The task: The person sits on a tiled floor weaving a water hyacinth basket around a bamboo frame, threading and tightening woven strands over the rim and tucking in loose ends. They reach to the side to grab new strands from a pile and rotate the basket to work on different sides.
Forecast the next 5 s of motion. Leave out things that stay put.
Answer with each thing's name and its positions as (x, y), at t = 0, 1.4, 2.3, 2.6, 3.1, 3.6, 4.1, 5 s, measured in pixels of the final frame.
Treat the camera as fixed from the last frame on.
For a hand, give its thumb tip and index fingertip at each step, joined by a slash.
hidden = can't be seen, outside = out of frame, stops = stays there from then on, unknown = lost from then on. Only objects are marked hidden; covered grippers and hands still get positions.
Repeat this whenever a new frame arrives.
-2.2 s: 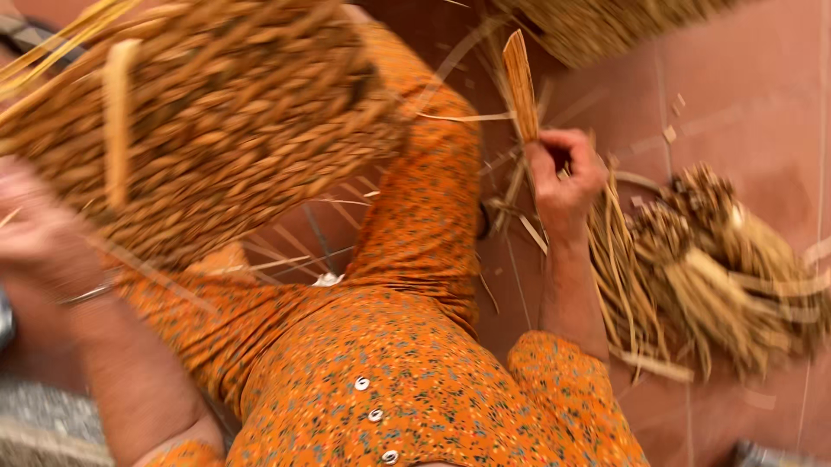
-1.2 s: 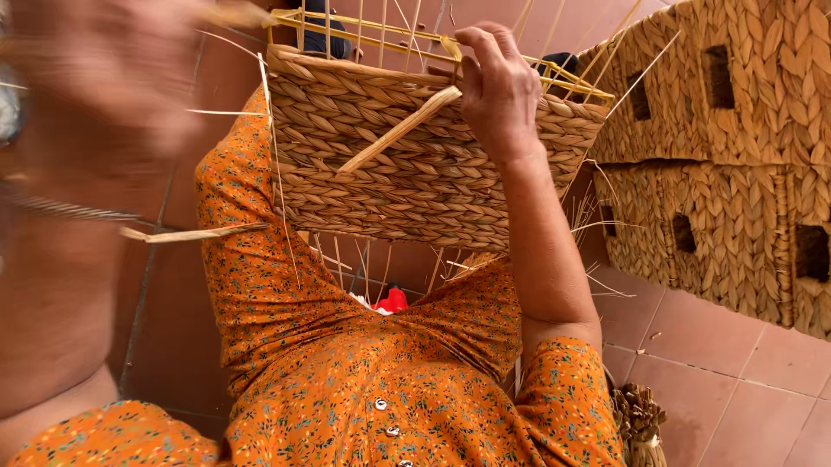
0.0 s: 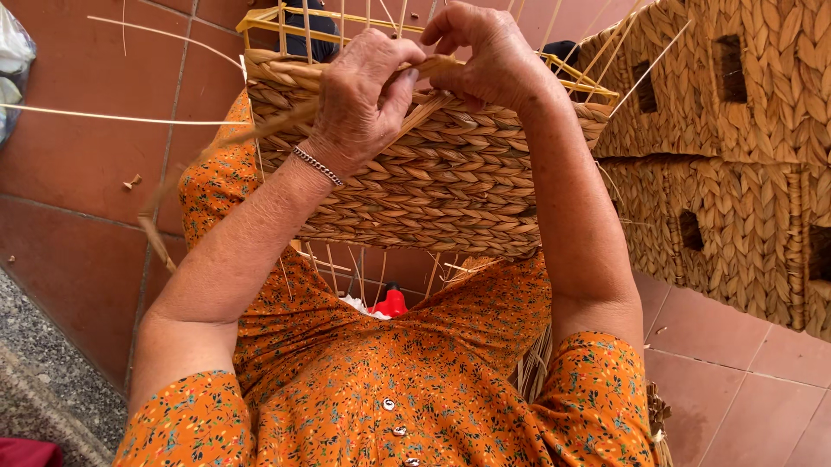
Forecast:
long dried water hyacinth strand: (266, 127) (282, 119) (252, 118) (281, 159) (274, 194) (263, 200) (257, 201) (319, 177)
left hand: (416, 70)/(419, 60) (397, 127)/(424, 97) (414, 64)/(395, 59) (414, 70)/(407, 71) (406, 68)/(401, 62) (424, 96)/(423, 88) (417, 111)/(415, 88) (335, 98)/(328, 76)
right hand: (421, 73)/(429, 38) (436, 82)/(417, 55) (437, 63)/(421, 45) (434, 67)/(419, 49) (434, 66)/(418, 31) (430, 74)/(421, 35) (412, 82)/(422, 72) (415, 66)/(433, 46)

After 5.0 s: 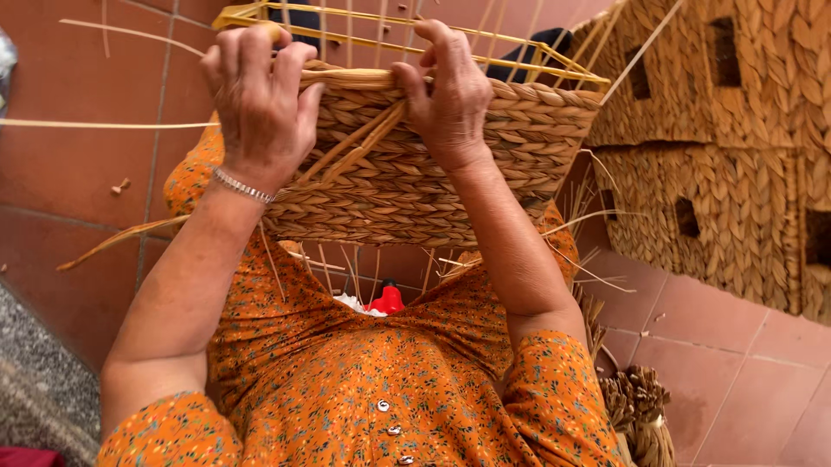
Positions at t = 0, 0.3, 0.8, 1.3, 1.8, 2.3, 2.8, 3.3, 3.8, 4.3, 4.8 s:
long dried water hyacinth strand: (305, 175) (228, 206) (163, 64) (182, 7) (197, 71) (202, 131) (178, 129) (178, 105) (171, 111) (200, 135) (202, 151)
left hand: (318, 92)/(309, 70) (353, 161)/(340, 133) (336, 85)/(343, 62) (396, 26)/(377, 23) (364, 109)/(367, 88) (323, 81)/(307, 81) (314, 70)/(288, 78) (336, 119)/(312, 108) (337, 7)/outside (375, 4)/outside (345, 76)/(337, 46)
right hand: (400, 58)/(418, 36) (390, 61)/(380, 52) (386, 73)/(393, 61) (400, 67)/(402, 59) (379, 57)/(387, 52) (388, 47)/(391, 50) (391, 44)/(399, 42) (374, 42)/(364, 33) (378, 49)/(382, 34) (386, 44)/(385, 34) (362, 32)/(361, 36)

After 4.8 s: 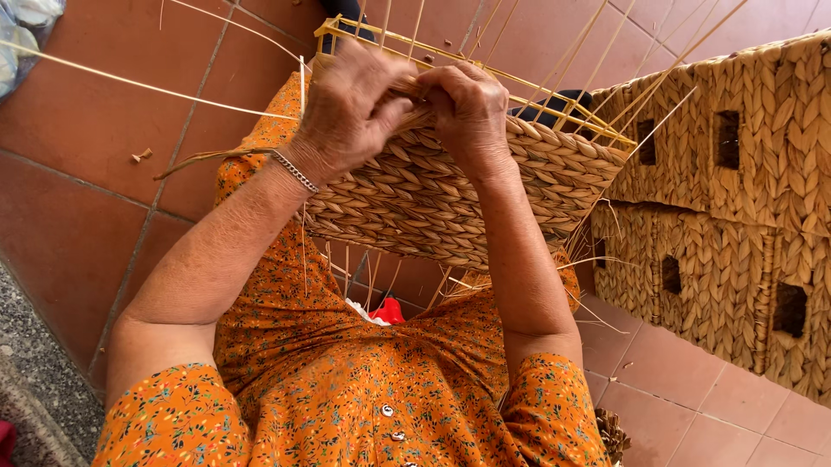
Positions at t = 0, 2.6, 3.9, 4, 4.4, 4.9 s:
partly woven water hyacinth basket: (441, 166) (477, 248) (431, 154) (429, 153) (424, 156) (430, 158)
long dried water hyacinth strand: (266, 150) (367, 251) (253, 127) (267, 123) (188, 113) (208, 119)
thin brown water hyacinth strand: hidden (565, 327) hidden hidden (200, 47) (197, 48)
left hand: (406, 106)/(405, 80) (481, 240)/(489, 215) unknown
right hand: (425, 71)/(424, 74) (574, 312)/(588, 295) (440, 80)/(440, 59) (428, 69)/(431, 47) (422, 85)/(427, 77) (427, 63)/(431, 59)

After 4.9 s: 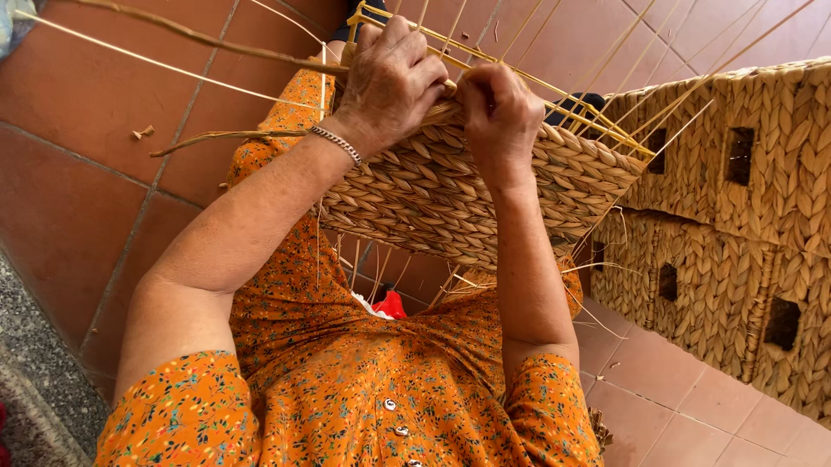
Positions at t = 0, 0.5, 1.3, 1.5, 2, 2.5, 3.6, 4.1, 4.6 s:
long dried water hyacinth strand: (279, 134) (266, 99) (264, 58) outside (327, 9) outside (197, 21) (238, 69) (223, 93)
thin brown water hyacinth strand: (247, 51) (248, 55) (229, 57) (235, 49) (250, 132) (235, 141) outside outside outside
left hand: (440, 87)/(435, 78) (385, 100)/(382, 93) (434, 89)/(439, 70) (431, 46)/(431, 35) (385, 40)/(404, 61) (391, 66)/(393, 28) (363, 56)/(359, 47) (426, 21)/(407, 20) (393, 85)/(391, 68)
right hand: (465, 78)/(471, 75) (451, 69)/(443, 58) (455, 66)/(456, 63) (456, 68)/(454, 64) (439, 66)/(441, 61) (432, 76)/(434, 74) (416, 74)/(422, 63) (430, 63)/(431, 53) (409, 59)/(410, 59)

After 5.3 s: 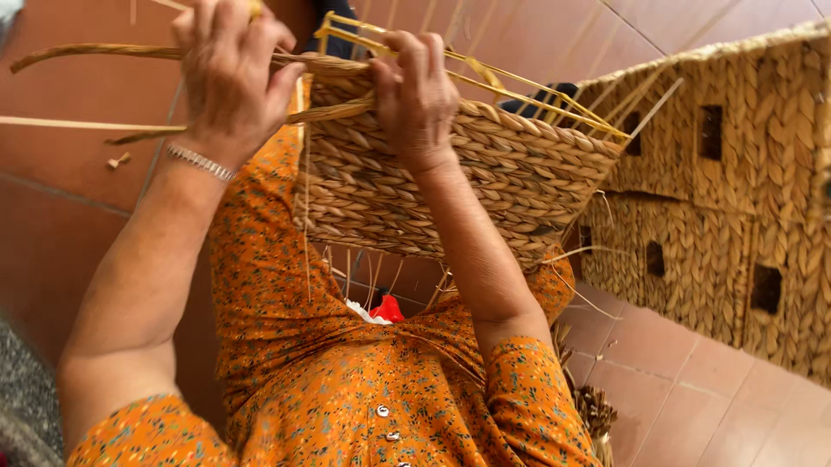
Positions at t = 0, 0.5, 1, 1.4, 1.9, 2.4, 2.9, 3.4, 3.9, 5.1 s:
partly woven water hyacinth basket: (444, 162) (447, 165) (442, 158) (439, 154) (442, 157) (439, 154) (432, 150) stops
long dried water hyacinth strand: (292, 118) (141, 42) outside outside (259, 18) (178, 27) (221, 42) (145, 26) (194, 83) (174, 68)
thin brown water hyacinth strand: (175, 53) (117, 17) (179, 38) (210, 112) (164, 114) (181, 113) (222, 25) outside outside (244, 2)
left hand: (300, 78)/(280, 55) (264, 67)/(265, 64) (354, 7)/outside (284, 13)/(305, 36) (297, 28)/(287, 0) (282, 49)/(267, 33) (215, 23)/(209, 28) (323, 60)/(340, 28) (322, 19)/(334, 25) outside
right hand: (376, 54)/(387, 40) (353, 88)/(348, 57) (369, 57)/(373, 49) (361, 44)/(361, 36) (349, 45)/(353, 44) (354, 32)/(372, 5) (334, 67)/(319, 43) (355, 95)/(343, 78) (328, 92)/(335, 61) (354, 122)/(332, 103)

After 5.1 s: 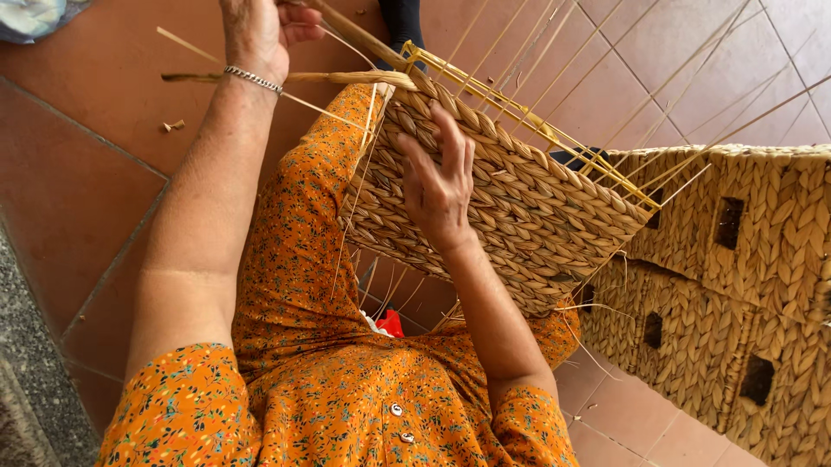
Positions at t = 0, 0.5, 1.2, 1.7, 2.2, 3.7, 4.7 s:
long dried water hyacinth strand: (292, 77) (292, 77) (351, 35) (395, 13) (407, 56) (424, 67) (493, 158)
thin brown water hyacinth strand: (340, 23) (448, 181) (459, 150) (450, 140) (439, 139) (467, 153) (443, 149)
left hand: outside (432, 175)/(447, 163) (393, 70)/(384, 58) (400, 48)/(384, 39) (421, 58)/(417, 71) (413, 66)/(416, 47) (427, 81)/(432, 64)
right hand: (419, 153)/(408, 133) (469, 130)/(432, 135) (449, 130)/(452, 159) (447, 133)/(447, 161) (430, 127)/(448, 144) (452, 63)/(455, 62) (453, 179)/(454, 176)

